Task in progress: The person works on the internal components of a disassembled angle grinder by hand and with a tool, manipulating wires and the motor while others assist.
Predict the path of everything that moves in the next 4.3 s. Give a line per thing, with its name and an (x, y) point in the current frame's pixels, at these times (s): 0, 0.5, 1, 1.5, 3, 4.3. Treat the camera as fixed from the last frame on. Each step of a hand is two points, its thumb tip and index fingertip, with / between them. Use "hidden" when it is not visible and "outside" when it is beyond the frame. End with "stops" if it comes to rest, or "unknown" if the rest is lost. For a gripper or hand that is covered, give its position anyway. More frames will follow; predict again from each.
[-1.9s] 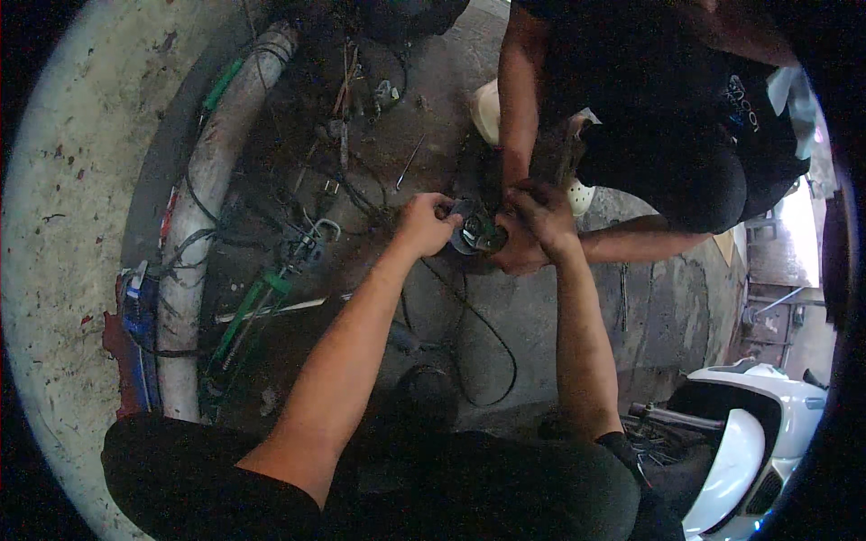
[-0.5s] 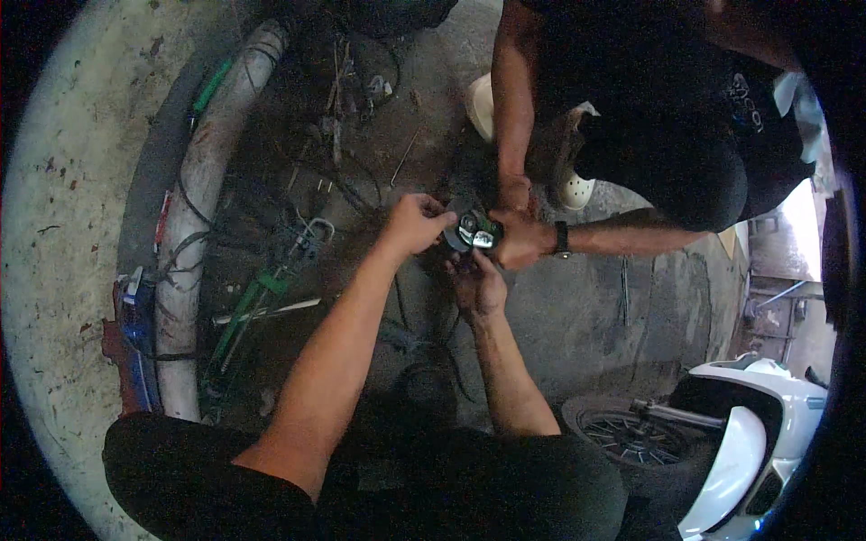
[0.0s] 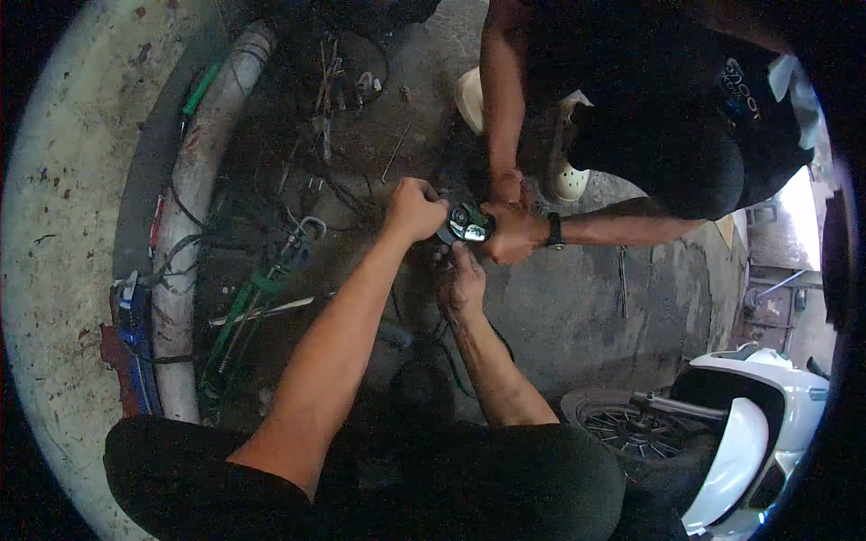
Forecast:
left hand: (444, 204)/(429, 203) (453, 194)/(436, 186) (447, 197)/(435, 197) (450, 194)/(439, 190) (450, 203)/(439, 199) (456, 204)/(445, 198)
right hand: (456, 245)/(449, 247) (462, 244)/(453, 243) (468, 263)/(463, 258) (477, 267)/(472, 263) (469, 226)/(472, 202) (472, 234)/(472, 211)

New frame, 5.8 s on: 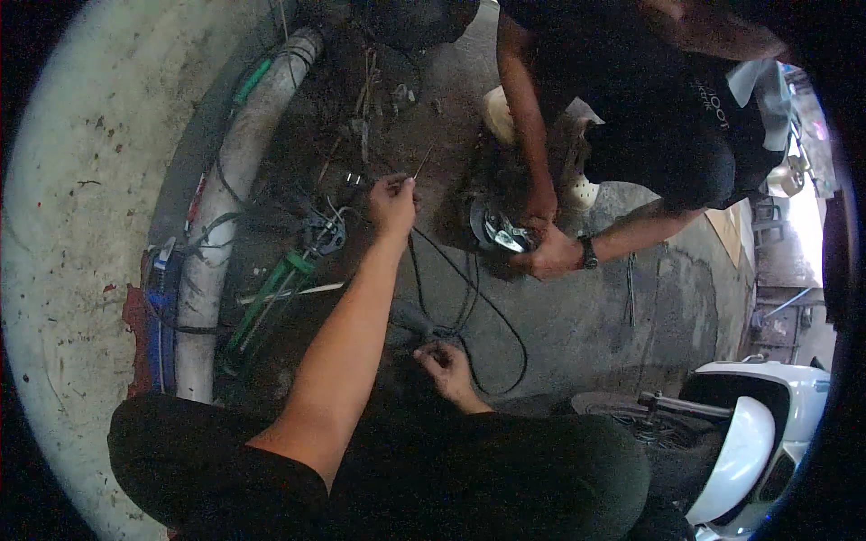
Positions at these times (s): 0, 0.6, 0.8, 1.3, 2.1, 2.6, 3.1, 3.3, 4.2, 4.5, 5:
left hand: (412, 180)/(407, 180) (424, 185)/(421, 186) (426, 188)/(423, 188) (432, 191)/(429, 191) (430, 191)/(427, 190) (435, 191)/(431, 191) (481, 180)/(464, 174) (482, 186)/(462, 177) (476, 199)/(459, 189) stops
right hand: (417, 360)/(419, 358) (418, 357)/(421, 355) (418, 358)/(418, 354) (417, 357)/(418, 355) (414, 357)/(415, 355) (415, 354)/(419, 353) (497, 253)/(484, 252) (489, 246)/(475, 242) (480, 245)/(471, 242) (469, 242)/(461, 243) (481, 242)/(471, 243)

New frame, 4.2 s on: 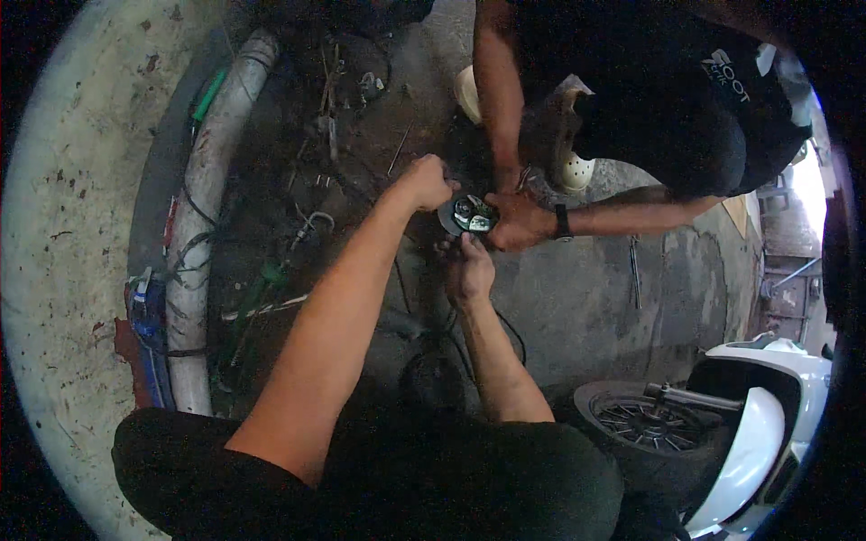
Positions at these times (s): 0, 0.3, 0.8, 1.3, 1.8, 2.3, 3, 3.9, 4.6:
left hand: (457, 186)/(439, 177) (454, 191)/(439, 181) (456, 190)/(439, 180) (452, 186)/(435, 185) (387, 156)/(378, 154) (363, 161)/(355, 162) (454, 185)/(432, 178) (450, 194)/(430, 185) (439, 196)/(431, 195)
right hand: (466, 235)/(456, 233) (454, 233)/(445, 234) (466, 233)/(456, 234) (458, 258)/(451, 259) (410, 336)/(415, 333) (411, 338)/(418, 336) (466, 239)/(458, 241) stops

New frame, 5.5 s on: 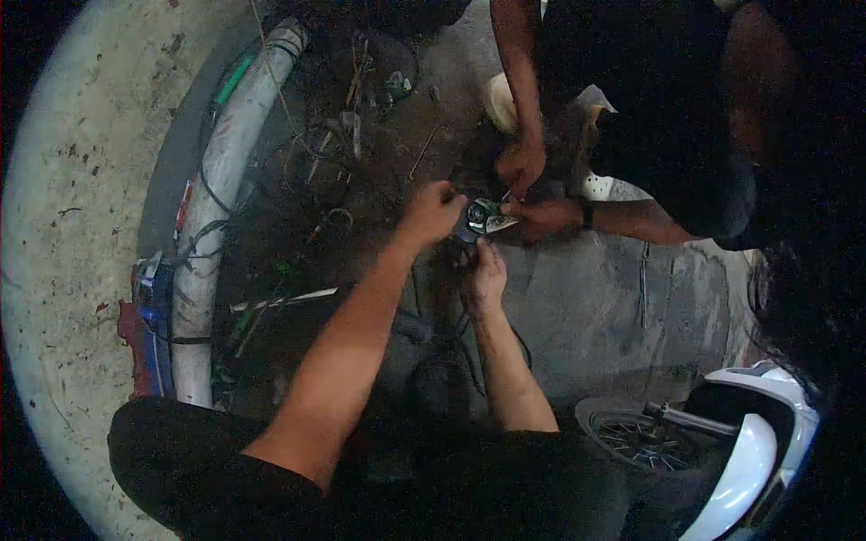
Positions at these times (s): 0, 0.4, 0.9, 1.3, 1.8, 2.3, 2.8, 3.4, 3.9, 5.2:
angle grinder with grey disc: (472, 216) (472, 211) (478, 214) (476, 215) (479, 215) (469, 213) (472, 213) (474, 213) (474, 213) (496, 229)
left hand: (465, 189)/(455, 188) (485, 184)/(473, 175) (500, 181)/(472, 177) (486, 180)/(470, 178) (507, 178)/(484, 177) (483, 178)/(464, 182) (488, 177)/(465, 178) (488, 172)/(470, 177) (496, 174)/(473, 176) (492, 177)/(472, 178)
right hand: (483, 239)/(474, 244) (471, 234)/(456, 224) (466, 236)/(460, 235) (463, 235)/(460, 240) (474, 236)/(468, 240) (468, 235)/(460, 236) (473, 232)/(461, 232) (475, 233)/(466, 235) (472, 234)/(461, 232) (471, 239)/(467, 237)

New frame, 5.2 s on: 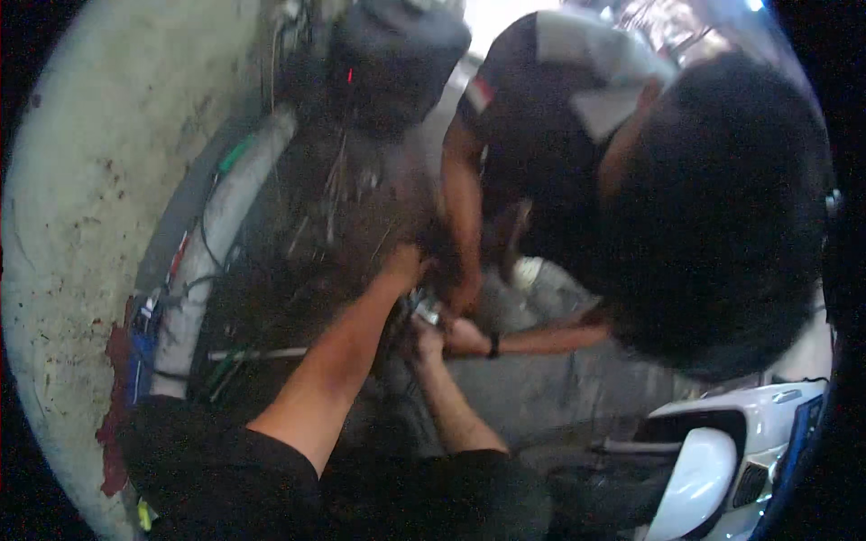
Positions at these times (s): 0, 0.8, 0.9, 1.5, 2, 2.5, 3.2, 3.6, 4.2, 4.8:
angle grinder with grey disc: (421, 306) (385, 293) (405, 293) (388, 294) (456, 307) (470, 354) (493, 360) (497, 367) hidden hidden
left hand: (416, 263)/(400, 264) (403, 251)/(392, 257) (419, 247)/(409, 255) (391, 251)/(382, 262) (409, 252)/(395, 261) (389, 276)/(380, 255) (391, 288)/(382, 252) (392, 289)/(380, 254) unknown
right hand: (400, 315)/(396, 313) (392, 315)/(392, 313) (405, 315)/(405, 312) (396, 306)/(392, 310) (411, 327)/(408, 333) (537, 329)/(537, 327) (766, 339)/(771, 333) (589, 395)/(577, 345) (392, 420)/(391, 404) (372, 457)/(378, 427)

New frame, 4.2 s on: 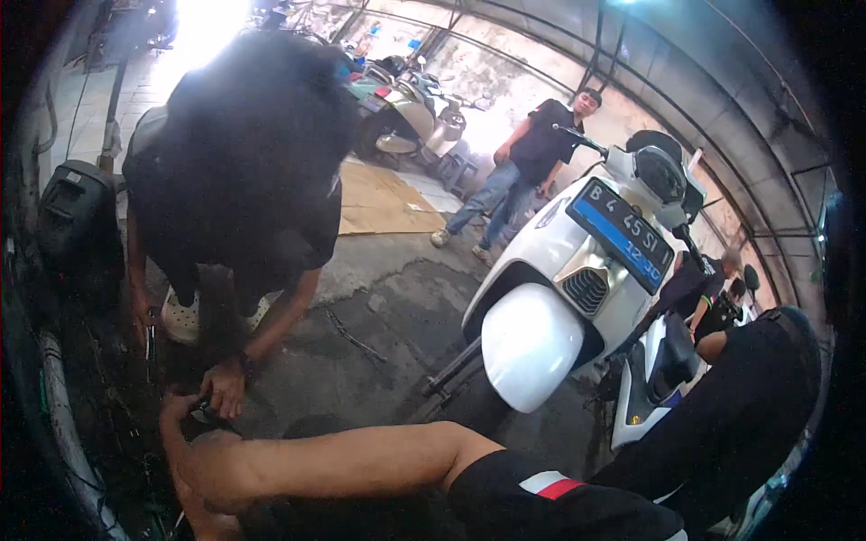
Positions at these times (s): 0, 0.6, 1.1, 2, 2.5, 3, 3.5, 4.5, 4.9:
right hand: (229, 488)/(218, 478) (233, 517)/(221, 496) (246, 526)/(230, 513) (240, 528)/(219, 516) outside outside outside outside outside

